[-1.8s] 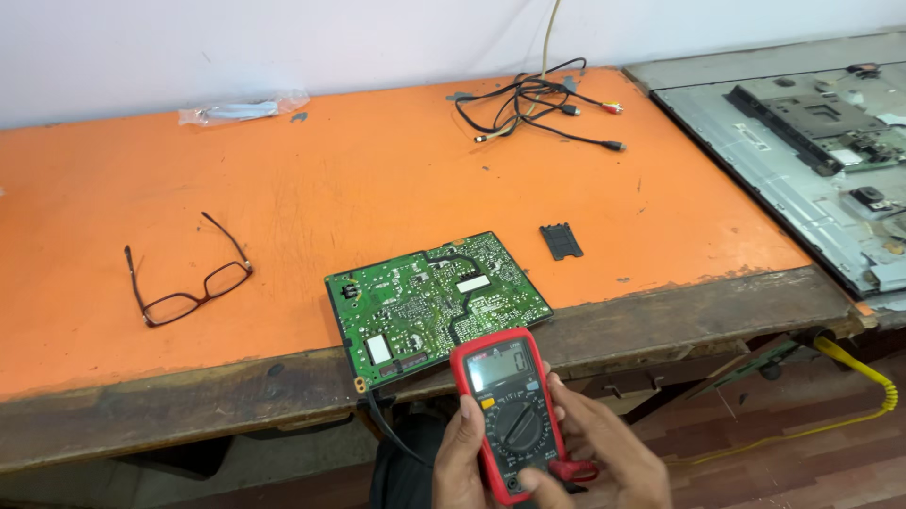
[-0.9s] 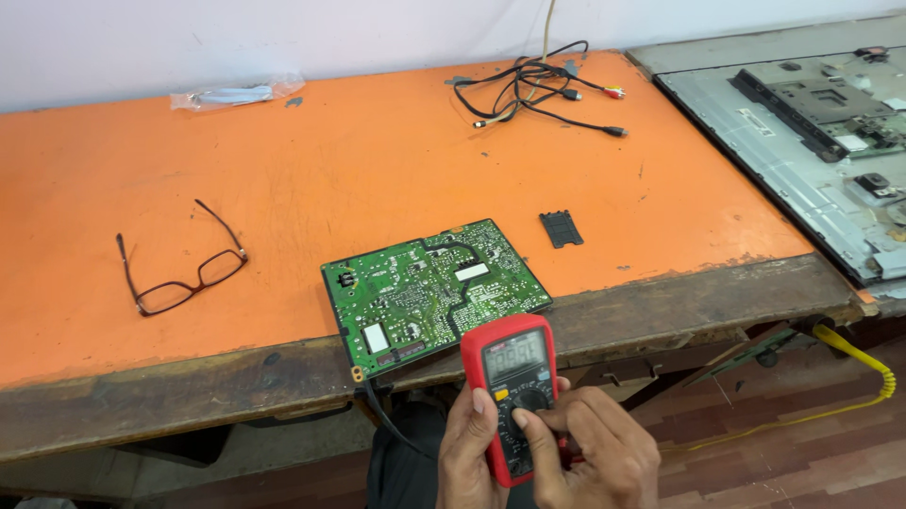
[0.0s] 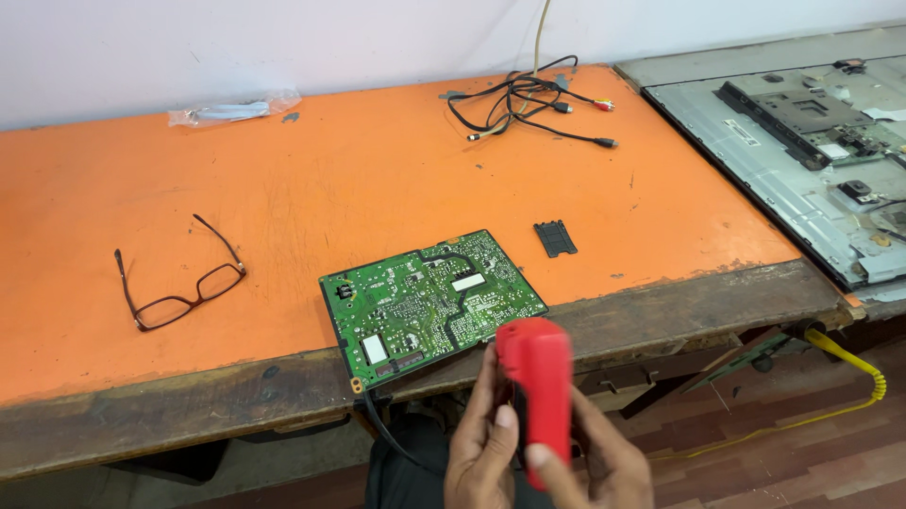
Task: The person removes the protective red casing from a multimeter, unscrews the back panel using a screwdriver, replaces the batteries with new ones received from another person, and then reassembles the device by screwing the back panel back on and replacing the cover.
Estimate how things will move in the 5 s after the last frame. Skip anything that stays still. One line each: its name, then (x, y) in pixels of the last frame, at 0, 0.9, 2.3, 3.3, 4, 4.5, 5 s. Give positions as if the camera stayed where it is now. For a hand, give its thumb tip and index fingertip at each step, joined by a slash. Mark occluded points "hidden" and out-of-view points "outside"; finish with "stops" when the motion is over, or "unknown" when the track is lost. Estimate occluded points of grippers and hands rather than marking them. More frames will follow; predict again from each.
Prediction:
dark grey digital multimeter: (518, 407) (551, 433) (543, 428) (441, 382) (445, 465) (433, 435) (407, 248)
red protective multimeter casing: (542, 389) (544, 406) (557, 410) (437, 379) (442, 460) (431, 431) (406, 247)
green circuit board with attached cables: (432, 305) (432, 305) (432, 305) (432, 305) (432, 305) (426, 271) (414, 168)
left hand: (505, 402)/(495, 346) (553, 416)/(518, 371) (575, 427)/(514, 367) (452, 366)/(386, 333) (454, 443)/(343, 394) (443, 400)/(366, 341) (410, 224)/(360, 197)
right hand: (538, 447)/(560, 381) (598, 434)/(559, 387) (620, 422)/(559, 421) (535, 444)/(547, 424) (512, 370)/(530, 355) (504, 313)/(515, 313) (477, 197)/(486, 199)

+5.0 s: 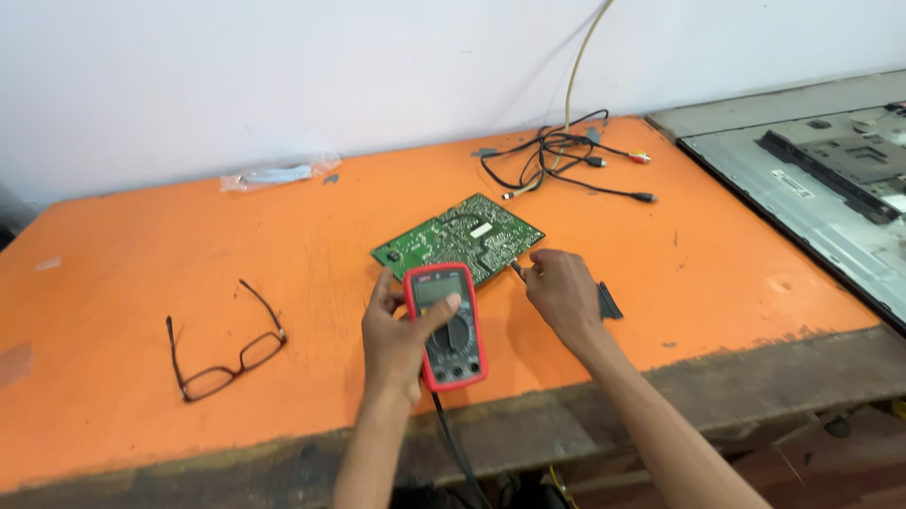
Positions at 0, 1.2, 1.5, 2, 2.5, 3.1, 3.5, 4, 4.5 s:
dark grey digital multimeter: (447, 327) (487, 336) (497, 343) (515, 361) (495, 358) (496, 370) (554, 339) (554, 342) (561, 343)
red protective multimeter casing: (446, 325) (484, 335) (493, 337) (512, 353) (494, 354) (498, 367) (553, 337) (554, 340) (561, 342)
left hand: (452, 302)/(395, 268) (479, 309)/(459, 281) (495, 318)/(472, 278) (526, 341)/(499, 292) (467, 311)/(480, 296) (459, 305)/(484, 319) (531, 368)/(516, 349) (505, 352)/(513, 345) (503, 345)/(514, 352)
right hand: (522, 263)/(531, 264) (535, 339)/(520, 340) (530, 329)/(536, 302) (550, 298)/(532, 298) (510, 331)/(491, 328) (498, 345)/(508, 323) (580, 318)/(557, 314) (541, 324)/(578, 302) (558, 326)/(571, 314)

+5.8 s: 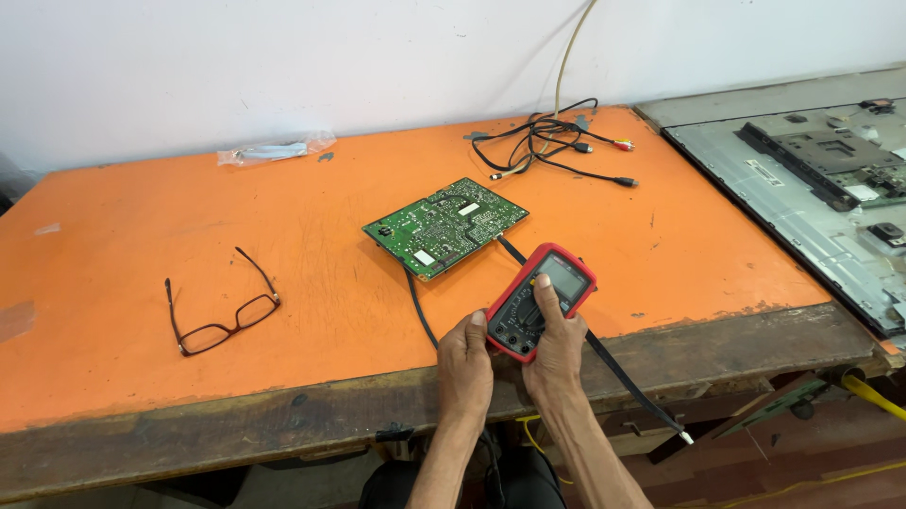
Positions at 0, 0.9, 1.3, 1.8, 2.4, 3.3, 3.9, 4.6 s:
dark grey digital multimeter: (538, 303) (508, 285) (509, 282) (514, 286) (518, 298) (518, 318) (535, 315) (513, 310)
red protective multimeter casing: (538, 301) (505, 281) (506, 279) (506, 280) (510, 292) (519, 284) (535, 291) (505, 299)
left hand: (476, 311)/(505, 321) (451, 301)/(480, 294) (454, 302)/(484, 307) (459, 300)/(482, 293) (458, 297)/(487, 320) (492, 287)/(498, 316) (509, 322)/(506, 297) (495, 290)/(486, 300)
right hand: (541, 281)/(537, 280) (536, 266)/(503, 263) (545, 257)/(507, 253) (547, 260)/(504, 254) (561, 265)/(517, 260) (553, 269)/(503, 276) (572, 284)/(539, 275) (549, 278)/(532, 261)

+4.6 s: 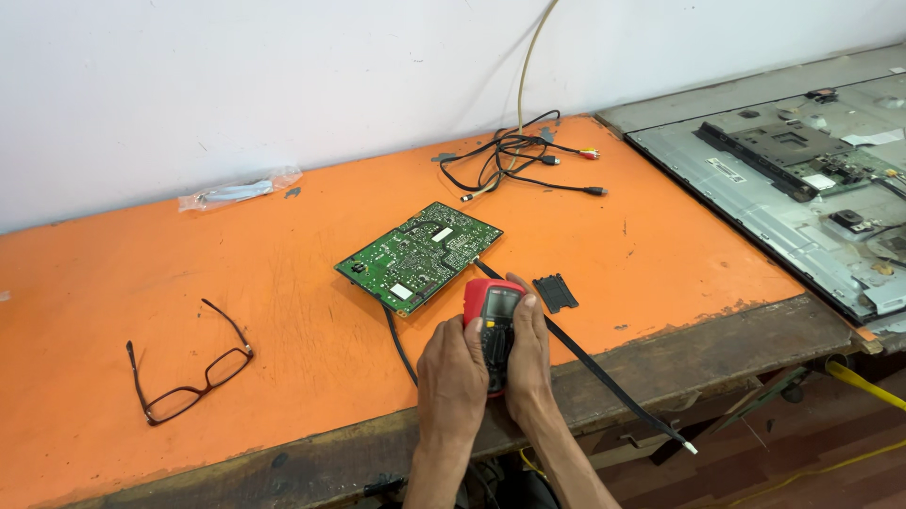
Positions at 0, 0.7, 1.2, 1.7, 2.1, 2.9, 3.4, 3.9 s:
dark grey digital multimeter: (497, 336) (460, 322) (414, 317) (418, 334) (425, 330) (429, 331) (442, 334) (441, 335)
red protective multimeter casing: (487, 325) (460, 322) (412, 316) (415, 333) (423, 329) (427, 329) (441, 333) (439, 334)
left hand: (476, 319)/(468, 329) (422, 315)/(456, 333) (399, 315)/(428, 320) (422, 322)/(425, 321) (401, 309)/(433, 328) (411, 306)/(432, 318) (427, 308)/(441, 310) (421, 307)/(437, 310)
right hand: (530, 299)/(511, 282) (518, 298)/(482, 321) (469, 318)/(442, 341) (470, 319)/(455, 330) (480, 315)/(459, 341) (487, 322)/(462, 337) (483, 321)/(487, 352) (488, 323)/(483, 363)

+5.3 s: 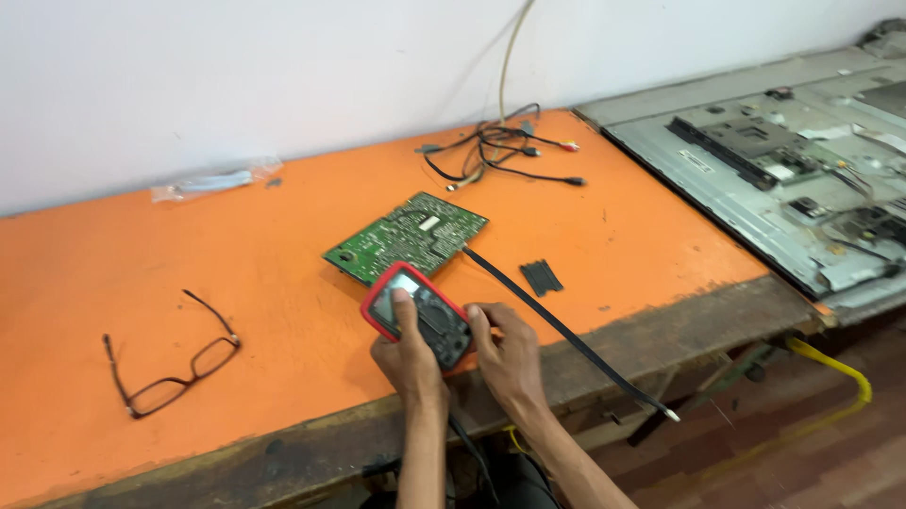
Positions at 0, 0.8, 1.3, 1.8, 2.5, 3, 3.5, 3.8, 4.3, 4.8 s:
dark grey digital multimeter: (420, 317) (427, 320) (426, 319) (451, 305) (509, 294) (517, 304) (520, 314) (513, 314) (516, 313) (502, 318)
red protective multimeter casing: (419, 314) (426, 318) (425, 318) (443, 302) (490, 283) (500, 292) (508, 297) (497, 301) (497, 296) (484, 304)
left hand: (397, 293)/(423, 302) (404, 293)/(421, 289) (401, 294)/(425, 298) (459, 319)/(457, 319) (501, 342)/(479, 328) (503, 343)/(480, 331) (502, 345)/(481, 328) (498, 348)/(481, 335) (503, 352)/(478, 335) (482, 340)/(470, 332)
right hand: (474, 303)/(473, 336) (474, 303)/(471, 343) (483, 301)/(479, 300) (454, 351)/(486, 302) (503, 318)/(494, 313) (507, 323)/(497, 328) (515, 332)/(495, 332) (514, 332)/(496, 340) (504, 314)/(484, 337) (503, 317)/(485, 334)

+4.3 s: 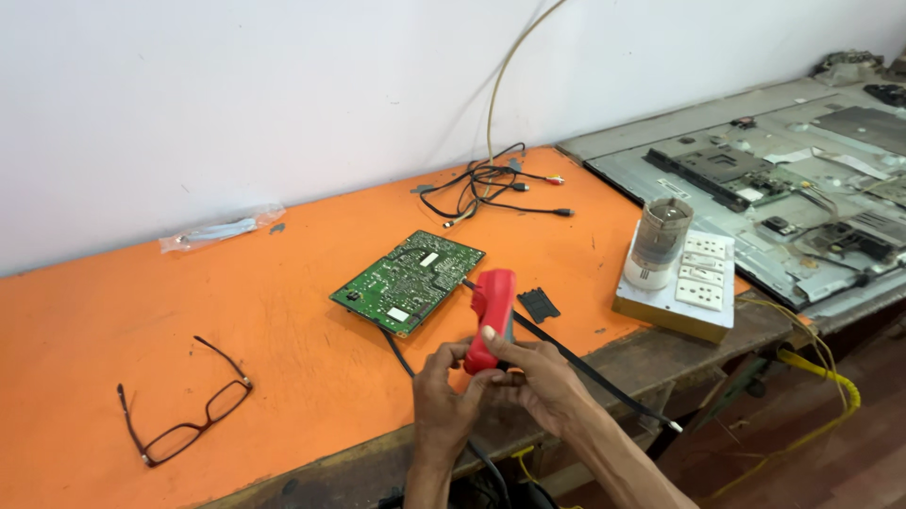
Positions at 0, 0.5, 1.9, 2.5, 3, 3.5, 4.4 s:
dark grey digital multimeter: (508, 332) (496, 338) (464, 349) (468, 348) (474, 336) (550, 330) (487, 376)
red protective multimeter casing: (490, 317) (476, 327) (437, 341) (451, 324) (445, 337) (373, 370) (370, 372)
left hand: (499, 370)/(475, 356) (479, 360)/(467, 353) (440, 345)/(442, 332) (426, 323)/(445, 311) (423, 324)/(439, 320) (306, 373)/(324, 371) (432, 363)/(460, 305)
right hand: (498, 333)/(480, 357) (496, 337)/(481, 355) (461, 390)/(456, 316) (440, 384)/(447, 316) (456, 377)/(472, 305) (615, 295)/(545, 262) (525, 448)/(528, 378)

